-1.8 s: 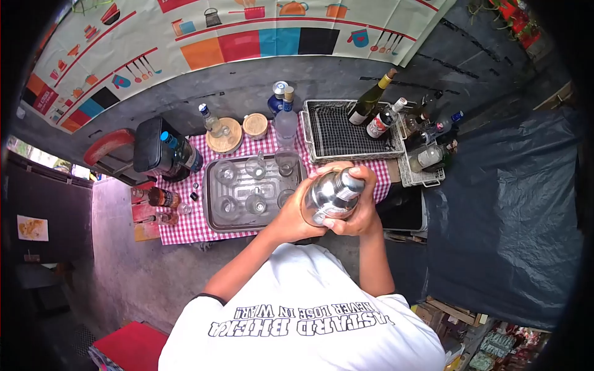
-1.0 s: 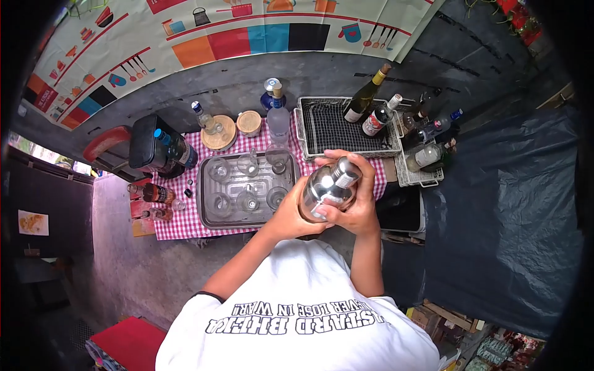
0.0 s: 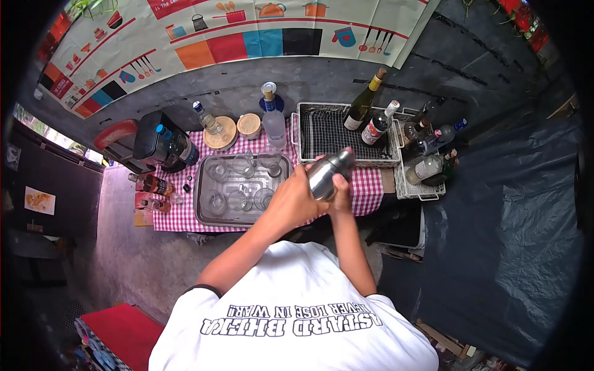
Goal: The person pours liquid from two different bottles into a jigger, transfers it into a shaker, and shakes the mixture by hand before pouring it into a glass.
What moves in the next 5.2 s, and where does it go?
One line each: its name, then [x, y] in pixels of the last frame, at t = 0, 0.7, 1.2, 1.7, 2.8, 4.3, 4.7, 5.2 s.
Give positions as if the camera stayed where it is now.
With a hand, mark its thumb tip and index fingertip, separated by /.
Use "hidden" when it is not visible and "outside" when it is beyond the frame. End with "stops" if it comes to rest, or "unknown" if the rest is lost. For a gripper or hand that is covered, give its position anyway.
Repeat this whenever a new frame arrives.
stainless steel cocktail shaker: [326, 176] [258, 185] [257, 182] [264, 179] [274, 175] [269, 172] [267, 190] [202, 200]
small steel shaker cap: [345, 158] [270, 172] [271, 172] [287, 166] [295, 153] [293, 144] [283, 173] [219, 193]
left hand: [324, 207]/[303, 175] [270, 212]/[258, 174] [249, 202]/[237, 174] [263, 208]/[266, 170] [283, 210]/[272, 155] [271, 211]/[251, 161] [251, 221]/[248, 180] [210, 224]/[205, 181]
right hand: [337, 175]/[339, 151] [236, 203]/[255, 161] [270, 178]/[275, 166] [246, 185]/[285, 154] [267, 196]/[297, 143] [271, 175]/[300, 136] [294, 180]/[281, 170] [175, 219]/[193, 195]

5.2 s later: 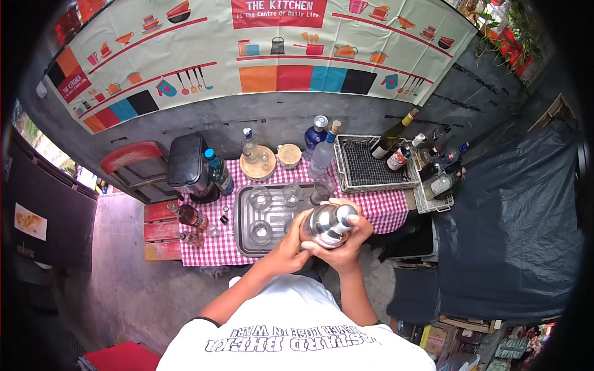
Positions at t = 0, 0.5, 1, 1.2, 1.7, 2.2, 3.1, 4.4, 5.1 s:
stainless steel cocktail shaker: [325, 225] [339, 226] [370, 219] [388, 217] [372, 216] [352, 215] [289, 226] [358, 212] [388, 201]
small steel shaker cap: [346, 216] [365, 214] [382, 211] [404, 211] [381, 206] [357, 201] [296, 217] [371, 198] [401, 187]
left hand: [314, 250]/[310, 209] [333, 254]/[330, 216] [354, 238]/[353, 202] [368, 239]/[372, 200] [380, 235]/[368, 206] [357, 245]/[339, 200] [296, 248]/[284, 206] [360, 239]/[345, 196] [389, 222]/[375, 185]
right hand: [302, 247]/[349, 218] [361, 213]/[340, 209] [352, 233]/[393, 209] [371, 232]/[414, 211] [386, 203]/[369, 201] [342, 237]/[364, 193] [281, 246]/[284, 201] [364, 220]/[364, 184] [394, 207]/[402, 174]

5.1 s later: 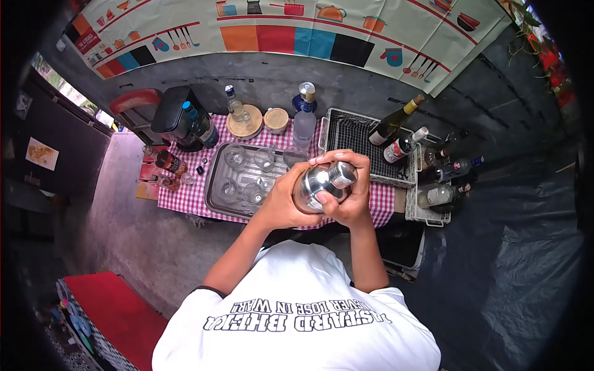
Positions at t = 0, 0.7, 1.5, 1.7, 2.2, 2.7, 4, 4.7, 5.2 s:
stainless steel cocktail shaker: [319, 187] [319, 186] [241, 196] [233, 196] [250, 203] [290, 211] [305, 211] [302, 207] [243, 197]
small steel shaker cap: [343, 174] [342, 172] [252, 186] [240, 186] [253, 192] [308, 199] [341, 183] stops
left hand: [321, 215]/[317, 165] [324, 218]/[322, 166] [251, 222]/[245, 179] [242, 222]/[239, 177] [253, 229]/[255, 184] [287, 241]/[297, 192] [315, 229]/[302, 188] [307, 232]/[302, 191] [249, 229]/[259, 181]
right hand: [317, 196]/[336, 157] [324, 193]/[332, 155] [243, 194]/[253, 176] [232, 194]/[243, 177] [243, 201]/[256, 180] [296, 213]/[302, 187] [348, 194]/[354, 175] [299, 205]/[305, 192] [235, 191]/[240, 181]

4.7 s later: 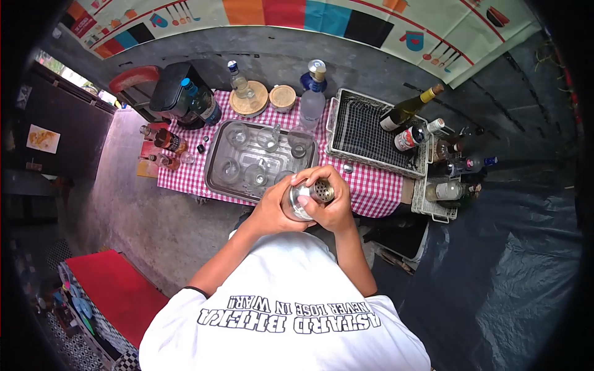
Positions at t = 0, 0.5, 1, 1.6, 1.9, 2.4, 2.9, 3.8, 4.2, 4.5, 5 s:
stainless steel cocktail shaker: [304, 199] [240, 188] [206, 165] [245, 179] [285, 186] [331, 190] [313, 196] [304, 198] stops
left hand: [309, 225]/[306, 180] [245, 222]/[259, 170] [215, 197]/[223, 151] [241, 218]/[241, 156] [264, 226]/[273, 164] [276, 195]/[276, 170] [255, 201]/[253, 187] [275, 184]/[272, 177] [278, 182]/[276, 174] stops
right hand: [301, 198]/[309, 184] [230, 184]/[236, 172] [195, 194]/[214, 149] [216, 200]/[257, 158] [262, 199]/[299, 167] [313, 203]/[339, 171] [306, 211]/[314, 178] [301, 214]/[301, 181] [301, 216]/[299, 182] stops

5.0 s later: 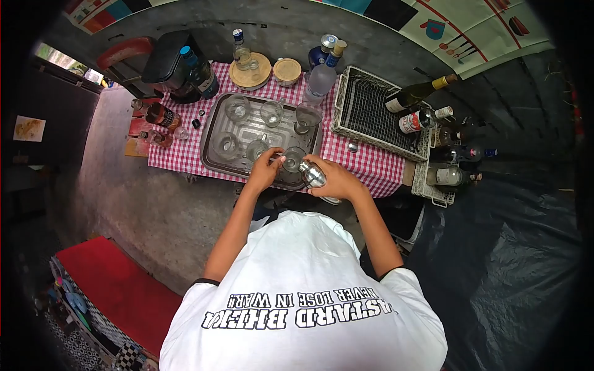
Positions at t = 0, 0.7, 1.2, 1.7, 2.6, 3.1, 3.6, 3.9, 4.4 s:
left hand: [284, 158]/[283, 152] [285, 159]/[285, 151] [286, 159]/[292, 146] stops
right hand: [312, 194]/[306, 159] [306, 193]/[307, 158] [300, 191]/[309, 158] [300, 189]/[311, 157] [299, 188]/[310, 157] [299, 188]/[311, 156] [300, 187]/[311, 156] [301, 185]/[310, 153] [304, 183]/[311, 150]

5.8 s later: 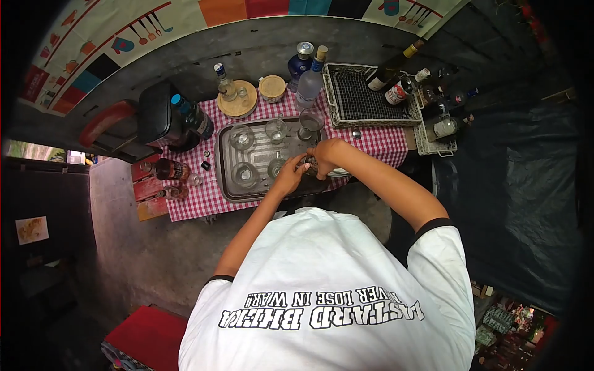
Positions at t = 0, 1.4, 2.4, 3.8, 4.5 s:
stainless steel cocktail shaker: [315, 162] [322, 161] [348, 163] [315, 160] [307, 157]
left hand: [308, 164]/[305, 154] [306, 165]/[299, 158] [365, 180]/[338, 150] [319, 180]/[305, 164] [307, 179]/[295, 149]
right hand: [325, 180]/[312, 154] [338, 172]/[313, 153] [376, 163]/[366, 131] [350, 140]/[346, 129] [362, 138]/[360, 126]

